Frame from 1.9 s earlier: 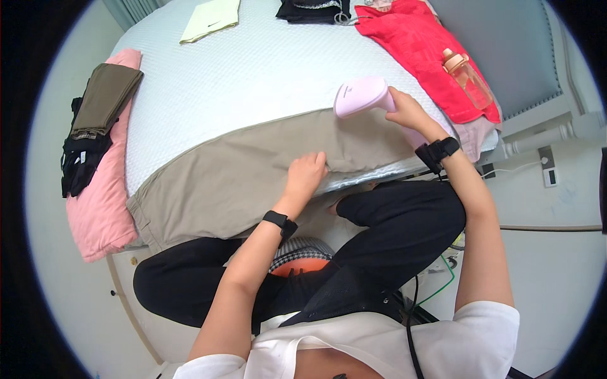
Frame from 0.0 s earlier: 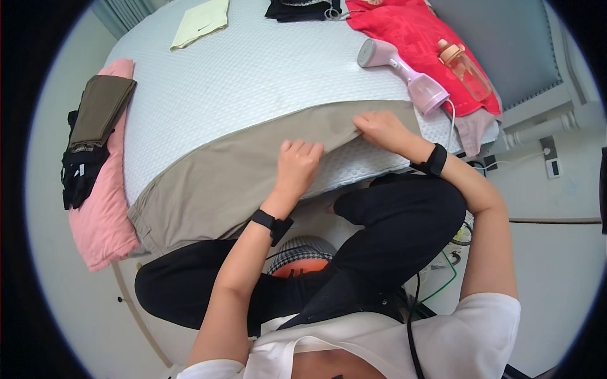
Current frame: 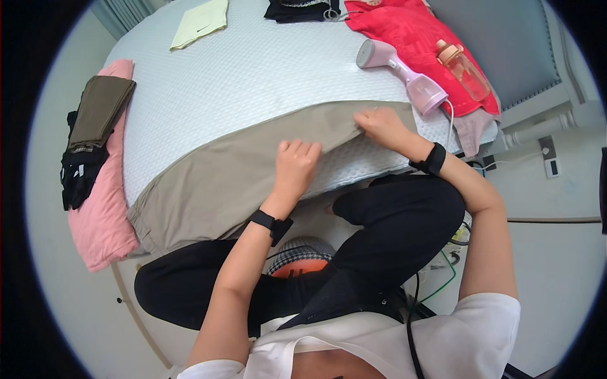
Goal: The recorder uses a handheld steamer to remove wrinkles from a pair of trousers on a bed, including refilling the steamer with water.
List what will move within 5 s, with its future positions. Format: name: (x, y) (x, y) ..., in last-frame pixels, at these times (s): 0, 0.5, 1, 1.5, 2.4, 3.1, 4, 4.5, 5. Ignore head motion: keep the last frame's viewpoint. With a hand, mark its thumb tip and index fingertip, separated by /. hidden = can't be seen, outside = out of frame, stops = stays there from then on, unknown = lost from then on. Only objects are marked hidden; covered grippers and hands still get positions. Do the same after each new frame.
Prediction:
pink handheld steamer: (402, 70) (402, 70) (402, 70) (402, 70) (402, 70) (402, 70) (400, 66) (404, 61) (296, 150)
khaki trousers: (254, 169) (255, 165) (265, 157) (268, 167) (250, 160) (252, 162) (246, 164) stops
left hand: (313, 154)/(317, 155) (300, 167)/(302, 164) (308, 176)/(309, 174) (320, 195)/(322, 186) (153, 176)/(142, 175) (203, 179)/(188, 169) unknown
right hand: (363, 128)/(364, 125) (405, 114)/(406, 112) (422, 107)/(421, 105) (360, 160)/(345, 143) (346, 135)/(345, 114) (361, 130)/(359, 110) (398, 68)/(407, 70) (404, 70)/(408, 63) (308, 150)/(307, 130)

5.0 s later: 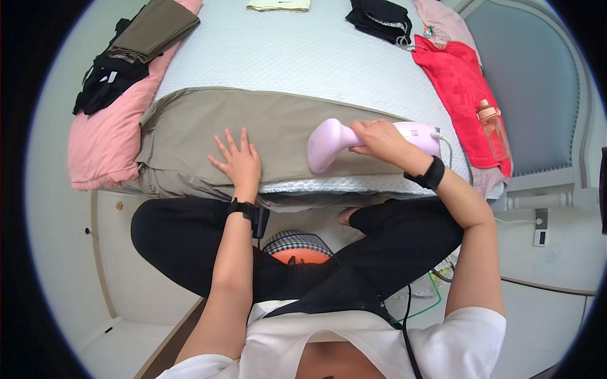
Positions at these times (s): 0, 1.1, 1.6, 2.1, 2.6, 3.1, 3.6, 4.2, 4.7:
pink handheld steamer: (368, 141) (357, 147) (384, 149) (369, 145) (368, 147) (381, 152) (383, 153) (413, 158) (411, 154)
right hand: (352, 149)/(358, 132) (343, 151)/(340, 142) (374, 158)/(371, 145) (351, 154)/(352, 141) (347, 160)/(345, 145) (363, 163)/(362, 150) (363, 163)/(362, 150) (395, 165)/(392, 151) (394, 161)/(393, 148)

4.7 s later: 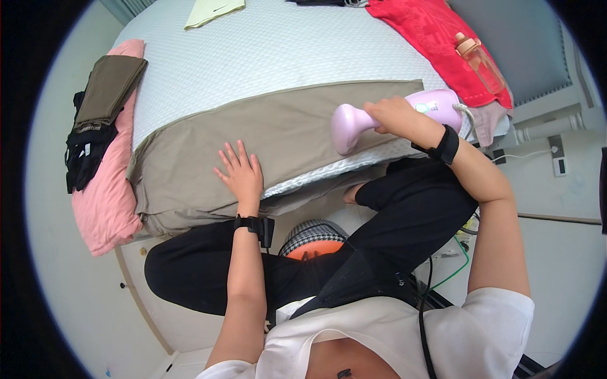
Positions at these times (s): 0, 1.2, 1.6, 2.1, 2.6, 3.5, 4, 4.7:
pink handheld steamer: (393, 116) (426, 115) (439, 118) (436, 116) (431, 97) (424, 71) (415, 65) (367, 42)
translucent pink water tank: hidden hidden hidden hidden hidden (405, 107) (404, 99) (354, 99)
right hand: (381, 126)/(375, 114) (422, 120)/(415, 110) (436, 123)/(429, 111) (432, 123)/(425, 110) (424, 106)/(418, 89) (413, 56)/(422, 53) (405, 57)/(420, 49) (347, 31)/(360, 10)

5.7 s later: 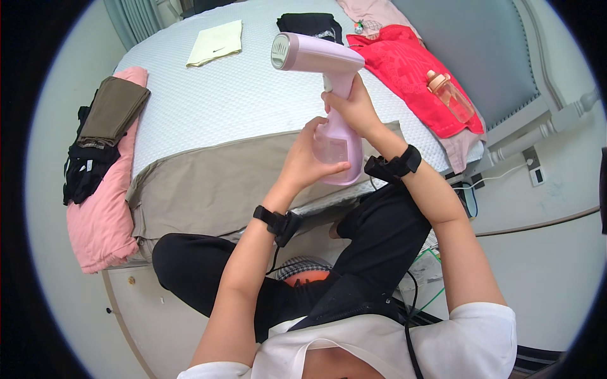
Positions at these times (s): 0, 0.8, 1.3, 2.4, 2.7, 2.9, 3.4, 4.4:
pink handheld steamer: (340, 101) (363, 89) (373, 101) (388, 109) stops
translucent pink water tank: (331, 153) (304, 143) (295, 162) (292, 156) (288, 158) (292, 154) (293, 162) (293, 162)
peach flip-top water bottle: (451, 97) (451, 97) (451, 97) (448, 95) (444, 93) (456, 93) (372, 83) (350, 154)
left hand: (348, 165)/(323, 122) (318, 159)/(290, 115) (300, 179)/(293, 142) (280, 175)/(291, 158) (288, 176)/(285, 163) (297, 166)/(295, 152) (318, 118)/(312, 91) (358, 147)/(363, 135)
right hand: (323, 95)/(333, 74) (353, 80)/(363, 65) (366, 102)/(372, 90) (451, 107)/(464, 96) (444, 109)/(458, 95) (447, 99)/(468, 91) (364, 109)/(374, 70) (340, 178)/(352, 131)

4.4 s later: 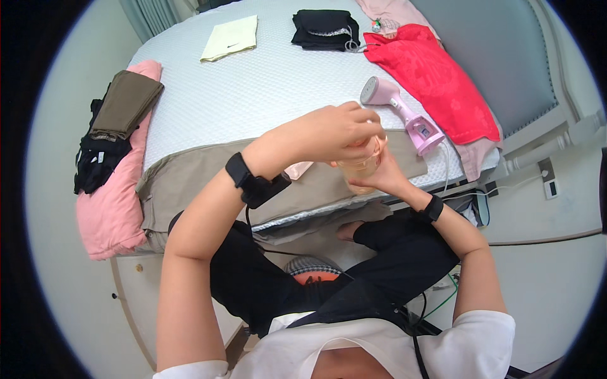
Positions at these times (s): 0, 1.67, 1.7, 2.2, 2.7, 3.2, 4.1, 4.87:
translucent pink water tank: (299, 170) (299, 170) (299, 170) (299, 170) (300, 156) (302, 155) (297, 159) (298, 159)
left hand: (368, 152)/(374, 140) (318, 116)/(319, 114) (318, 116)/(319, 114) (302, 112)/(314, 113) (300, 168)/(295, 157) (299, 160)/(296, 155) (303, 154)/(297, 145) (310, 155)/(309, 140)

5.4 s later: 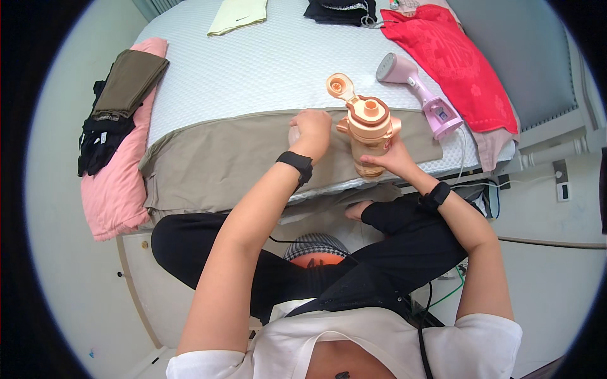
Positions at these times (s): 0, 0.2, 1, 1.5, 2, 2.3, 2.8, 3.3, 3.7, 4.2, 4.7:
translucent pink water tank: (302, 135) (301, 135) (315, 132) (311, 133) (311, 133) (311, 133) (310, 133) (309, 133) (309, 133) (309, 136) (314, 134)
peach flip-top water bottle: (369, 135) (369, 134) (370, 135) (369, 136) (369, 136) (368, 138) (364, 141) (368, 141) (373, 150) (372, 152) (367, 150)
left hand: (316, 128)/(314, 116) (316, 130)/(315, 116) (316, 126)/(318, 115) (312, 136)/(309, 130) (280, 104)/(276, 105) (272, 107)/(265, 100) (317, 151)/(291, 114) (380, 164)/(347, 112) (368, 174)/(354, 114) (308, 159)/(302, 112) (325, 159)/(304, 117)
right hand: (361, 157)/(379, 118) (361, 159)/(377, 119) (361, 158)/(379, 118) (361, 157)/(378, 118) (361, 158)/(373, 119) (365, 163)/(375, 123) (371, 167)/(379, 122) (367, 174)/(376, 123) (370, 184)/(372, 131) (370, 179)/(375, 126) (361, 172)/(374, 121)

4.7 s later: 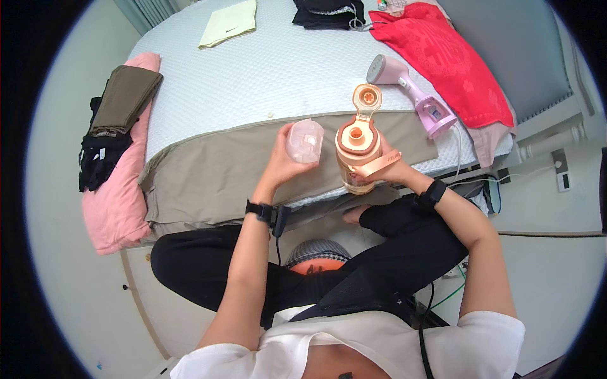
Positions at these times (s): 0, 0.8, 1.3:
translucent pink water tank: (304, 142) (280, 208) (281, 212)
peach flip-top water bottle: (358, 154) (356, 171) (352, 181)
left hand: (318, 166)/(294, 125) (320, 228)/(251, 180) (320, 229)/(257, 186)
right hand: (354, 177)/(364, 125) (356, 199)/(359, 128) (357, 209)/(353, 148)

